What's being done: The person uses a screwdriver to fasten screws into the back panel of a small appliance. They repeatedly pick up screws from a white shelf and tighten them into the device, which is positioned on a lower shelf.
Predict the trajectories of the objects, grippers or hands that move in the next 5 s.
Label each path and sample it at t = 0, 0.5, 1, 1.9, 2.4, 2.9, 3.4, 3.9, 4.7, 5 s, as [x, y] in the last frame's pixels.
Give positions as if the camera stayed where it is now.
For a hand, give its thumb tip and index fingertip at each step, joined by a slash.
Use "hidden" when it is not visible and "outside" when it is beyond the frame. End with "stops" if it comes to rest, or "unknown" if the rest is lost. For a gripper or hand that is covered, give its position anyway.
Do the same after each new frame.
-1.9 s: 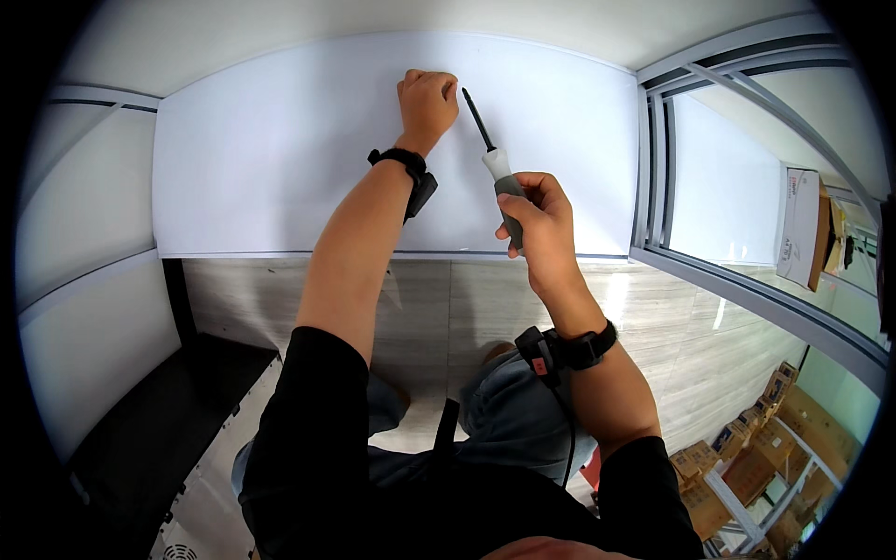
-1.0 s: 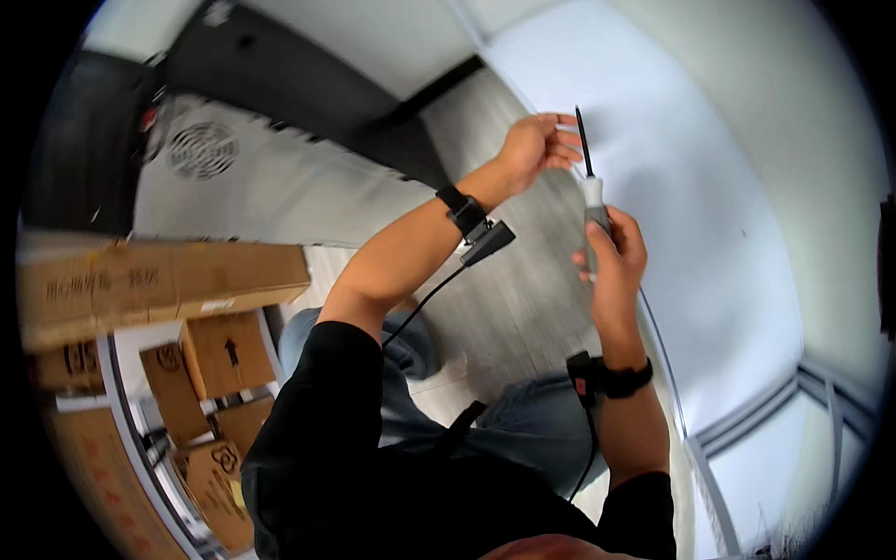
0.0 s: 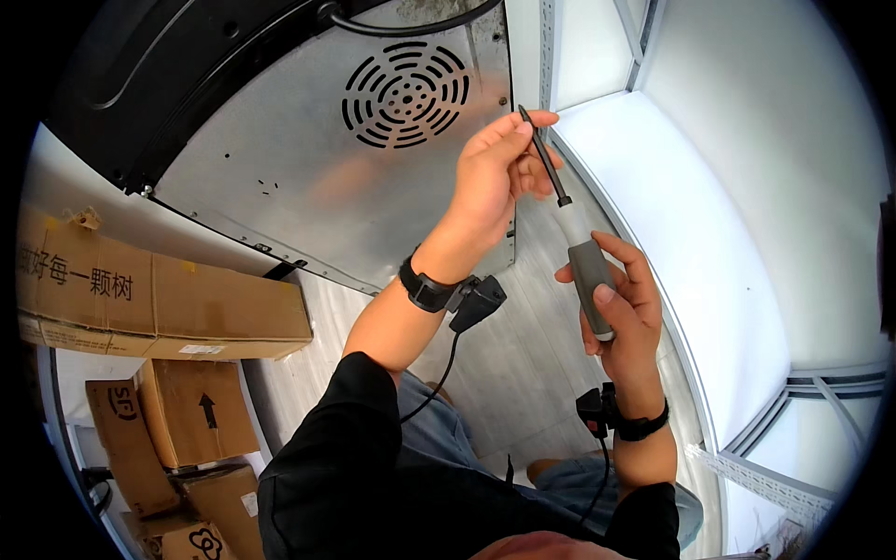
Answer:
gray and white screwdriver: [575, 228] [567, 217] [572, 207] [554, 210] [548, 215] stops
left hand: [522, 123]/[553, 124] [513, 118]/[543, 117] [514, 116]/[540, 115] [528, 130]/[539, 125] [532, 132]/[534, 122] [524, 128]/[528, 113] stops
right hand: [598, 288]/[593, 237] [602, 272]/[587, 228] [617, 259]/[591, 221] [598, 260]/[567, 219] [544, 275]/[562, 223] [552, 271]/[551, 234] [562, 266]/[551, 227] [538, 268]/[563, 217] [546, 263]/[544, 222] [543, 262]/[557, 217]

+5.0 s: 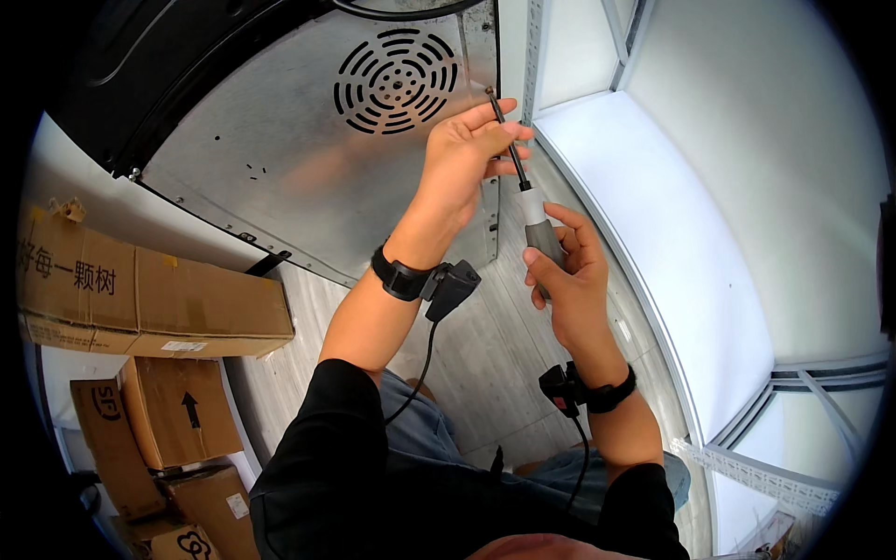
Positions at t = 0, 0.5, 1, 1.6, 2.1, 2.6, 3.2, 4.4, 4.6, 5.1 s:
gray and white screwdriver: [532, 209] [531, 209] [526, 211] [531, 211] [532, 211] [530, 215] [545, 227] [721, 350] stops
small screw: [489, 90] [489, 93] [482, 96] [486, 100] [492, 104] [499, 112] [506, 117] [763, 298] [756, 294] [757, 291]
left hand: [513, 120]/[516, 106] [511, 118]/[516, 104] [513, 123]/[515, 108] [518, 127]/[517, 111] [519, 128]/[517, 111] [494, 108]/[518, 110] [492, 109]/[517, 119] [711, 287]/[709, 288] [709, 286]/[709, 285] [712, 284]/[715, 280]
right hand: [530, 251]/[543, 207] [540, 248]/[540, 206] [548, 250]/[521, 217] [558, 245]/[532, 222] [531, 261]/[546, 222] [550, 256]/[539, 226] [573, 265]/[557, 237] [726, 371]/[715, 363] stops

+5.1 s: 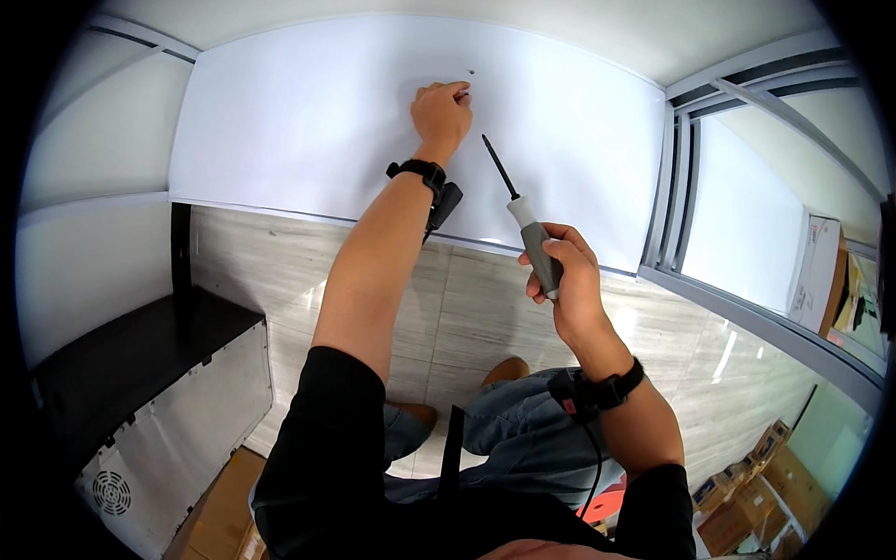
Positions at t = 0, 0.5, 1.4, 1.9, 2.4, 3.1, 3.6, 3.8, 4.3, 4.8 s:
gray and white screwdriver: [522, 213] [344, 261] [165, 472] [165, 478] [163, 475] [161, 478] [163, 476] [163, 476] [164, 482] [173, 478]
small screw: [466, 92] [577, 81] stops
left hand: [464, 97]/[464, 87] [287, 209]/[308, 194] [114, 436]/[108, 410] [110, 440]/[103, 415] [109, 437]/[105, 415] [107, 438]/[103, 417] [108, 438]/[103, 414] [107, 437]/[102, 413] [105, 444]/[106, 423] [113, 436]/[106, 415]
right hand: [551, 241]/[534, 229] [372, 274]/[365, 262] [186, 506]/[174, 474] [190, 510]/[179, 480] [184, 507]/[175, 481] [181, 510]/[173, 486] [182, 507]/[176, 483] [183, 509]/[176, 484] [193, 516]/[174, 480] [199, 515]/[190, 476]

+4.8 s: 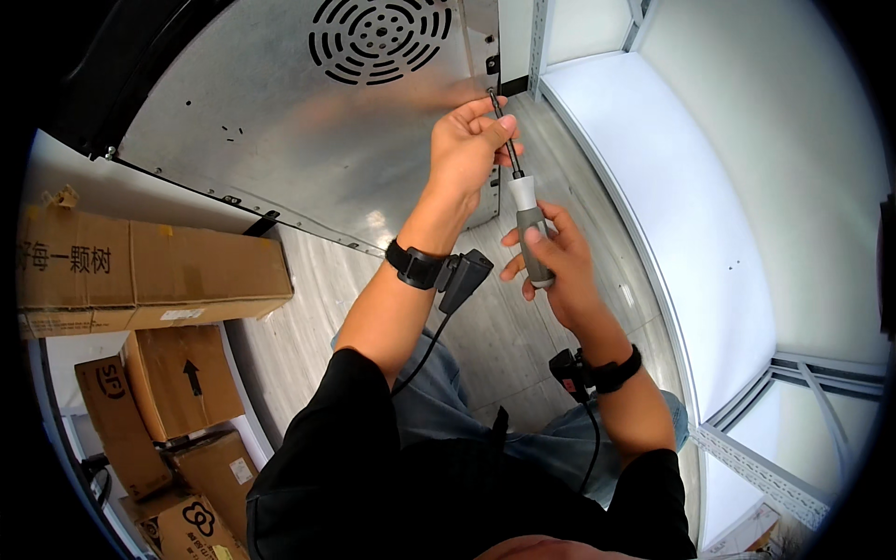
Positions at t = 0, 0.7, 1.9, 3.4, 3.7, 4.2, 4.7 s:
gray and white screwdriver: [524, 195] [527, 195] [523, 201] [731, 312] [727, 322] [725, 320] [692, 271]
small screw: [490, 91] [498, 95] [501, 98] [810, 284] [804, 294] [791, 329] [791, 329]
left hand: [510, 118]/[507, 106] [509, 116]/[507, 106] [504, 103]/[513, 108] [715, 245]/[713, 246] [711, 267]/[711, 265] [709, 265]/[713, 259] [656, 207]/[665, 208]
right hand: [531, 231]/[528, 210] [543, 239]/[524, 216] [528, 249]/[527, 222] [732, 325]/[722, 325] [728, 335]/[718, 337] [726, 333]/[716, 335] [709, 290]/[695, 293]

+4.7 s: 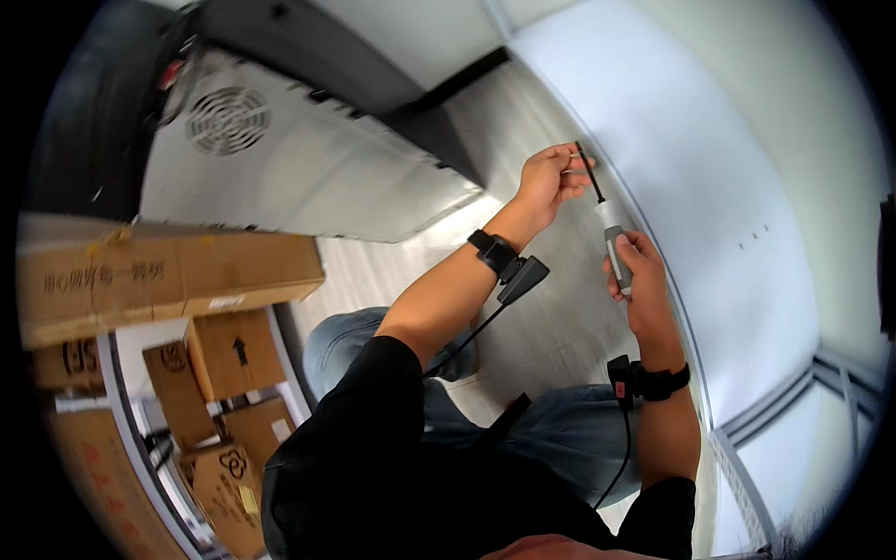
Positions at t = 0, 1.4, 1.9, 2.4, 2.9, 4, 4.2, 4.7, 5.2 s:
gray and white screwdriver: [608, 216] [476, 216] [478, 218] [479, 220] [477, 224] [482, 225] stops
small screw: hidden [314, 213] [325, 225] [349, 210] [348, 211] [367, 197] [361, 202] [380, 185] [358, 201]
left hand: [569, 152]/[586, 150] [436, 145]/[449, 142] [438, 148]/[450, 144] [446, 150]/[452, 148] [449, 155]/[452, 148] [463, 166]/[455, 152] [457, 165]/[454, 151] [458, 162]/[456, 151] [433, 144]/[453, 150]
right hand: [629, 235]/[620, 239] [488, 246]/[485, 233] [494, 245]/[486, 236] [481, 257]/[492, 238] [487, 252]/[483, 244] [481, 259]/[489, 238] [489, 255]/[485, 244] [485, 264]/[491, 240] [485, 266]/[492, 244]

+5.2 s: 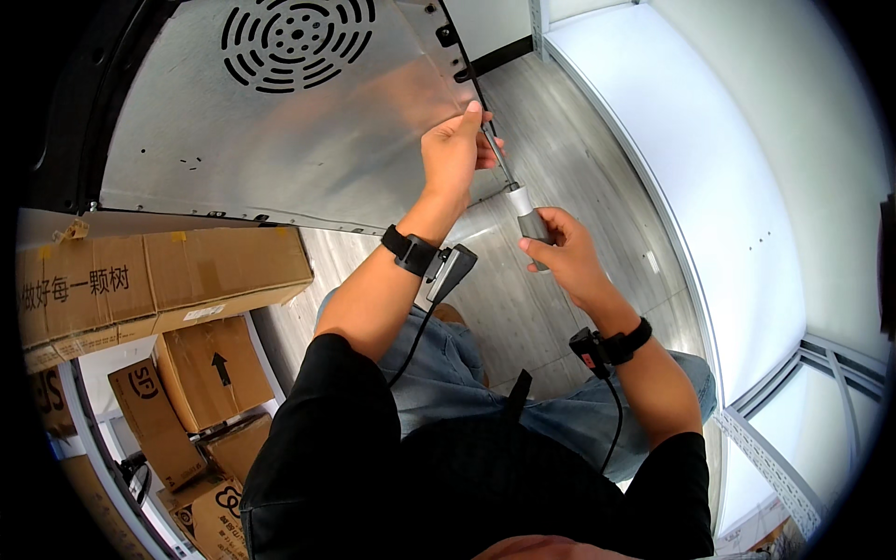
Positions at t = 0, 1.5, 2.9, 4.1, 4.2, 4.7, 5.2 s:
gray and white screwdriver: [521, 202] [706, 253] [575, 188] [515, 188] [517, 187] [524, 192] [529, 195]
small screw: [476, 104] [715, 196] [767, 263] stops
small screw: hidden hidden hidden [479, 112] [479, 112] [488, 112] [499, 111]
left hand: [477, 108]/[492, 119] [694, 192]/[691, 188] [534, 124]/[552, 127] [477, 119]/[491, 120] [478, 118]/[491, 120] [505, 123]/[503, 126] [505, 125]/[509, 121]
right hand: [522, 240]/[525, 221] [707, 273]/[697, 274] [593, 214]/[583, 210] [536, 212]/[529, 200] [537, 210]/[530, 199] [521, 224]/[538, 204] [542, 209]/[528, 204]

